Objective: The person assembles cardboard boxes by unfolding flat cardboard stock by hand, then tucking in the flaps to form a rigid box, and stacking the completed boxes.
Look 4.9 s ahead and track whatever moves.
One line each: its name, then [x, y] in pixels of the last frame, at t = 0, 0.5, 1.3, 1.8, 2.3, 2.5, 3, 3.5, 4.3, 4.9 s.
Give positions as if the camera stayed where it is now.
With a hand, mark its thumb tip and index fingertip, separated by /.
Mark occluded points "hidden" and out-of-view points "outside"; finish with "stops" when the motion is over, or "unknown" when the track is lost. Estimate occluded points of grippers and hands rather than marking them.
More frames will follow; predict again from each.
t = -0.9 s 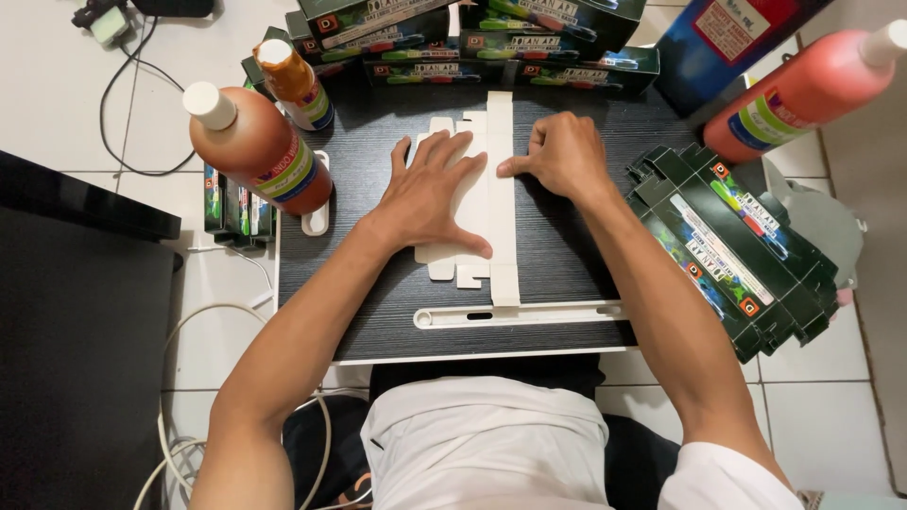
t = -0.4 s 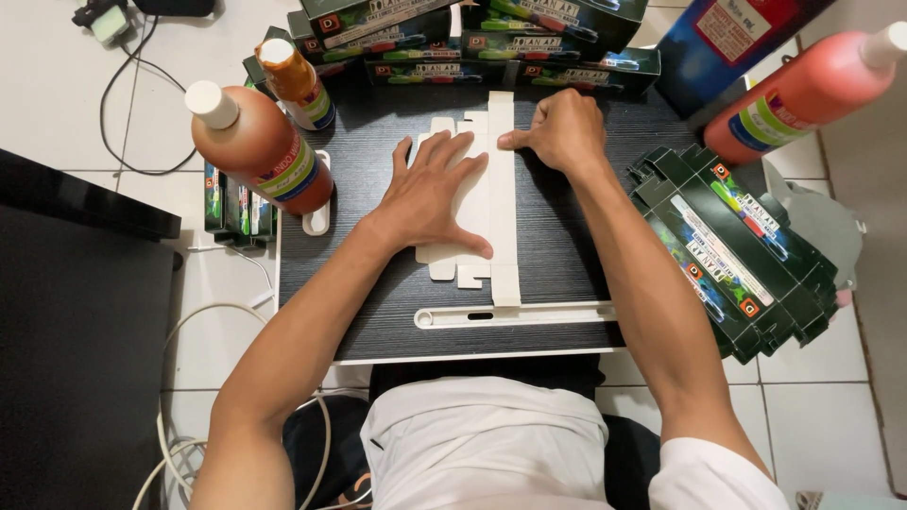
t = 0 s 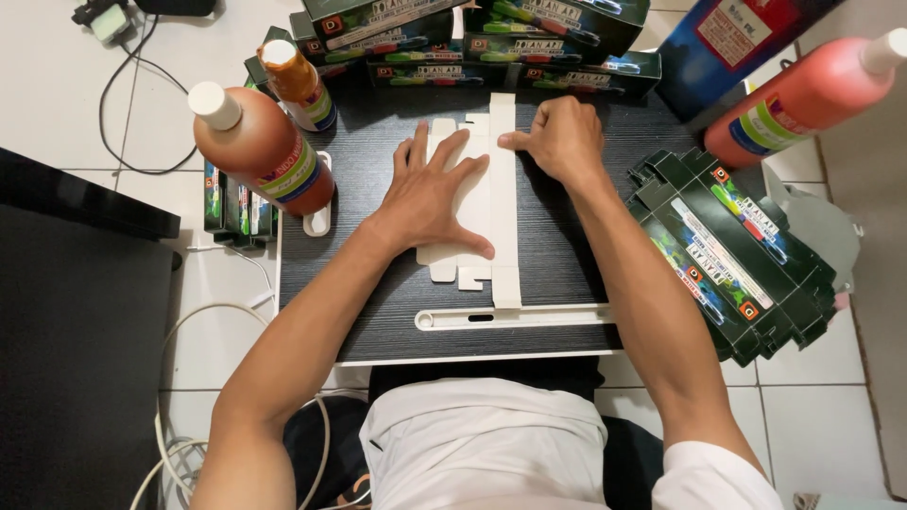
white flat cardboard box blank: [483, 207] [478, 211] [490, 214] [493, 207] [521, 217] [523, 217] [529, 215] stops
left hand: [486, 264]/[481, 162] [462, 164]/[422, 86] [435, 122]/[434, 97] [434, 128]/[427, 106] [456, 164]/[461, 141] [459, 168]/[463, 155] [478, 188]/[472, 167] [475, 187]/[465, 176] [473, 187]/[459, 181] [473, 184]/[463, 174]
right hand: [506, 144]/[540, 148] [499, 184]/[525, 164] [545, 138]/[493, 113] [532, 174]/[536, 126] [547, 182]/[559, 131] [493, 191]/[496, 156] [489, 186]/[484, 163] [486, 184]/[469, 165] [484, 184]/[475, 159] [486, 182]/[482, 159]

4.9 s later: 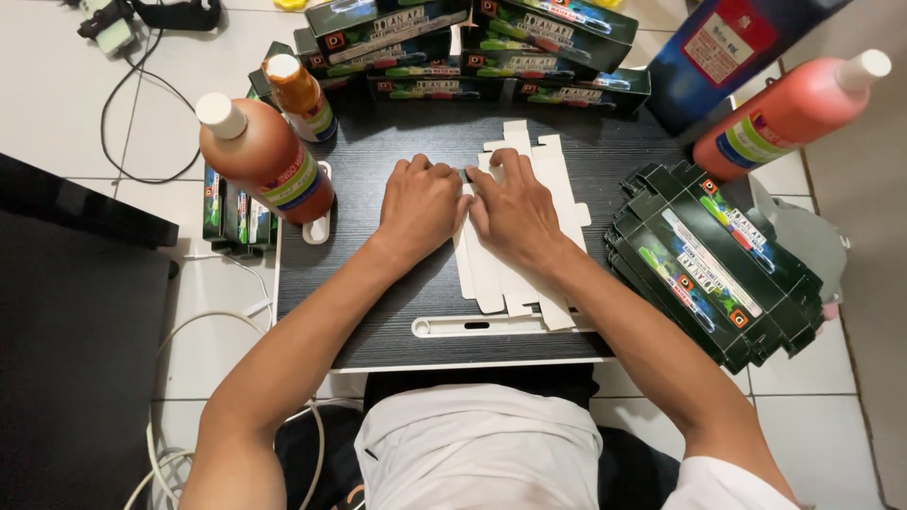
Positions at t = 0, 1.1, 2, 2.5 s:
white flat cardboard box blank: [522, 228] [491, 228] stops
left hand: [465, 197]/[454, 187] [447, 167]/[436, 137] [438, 168]/[454, 166] [450, 185]/[452, 185]
right hand: [476, 194]/[473, 172] [466, 218]/[479, 173] [471, 203]/[482, 175] [467, 198]/[464, 173]

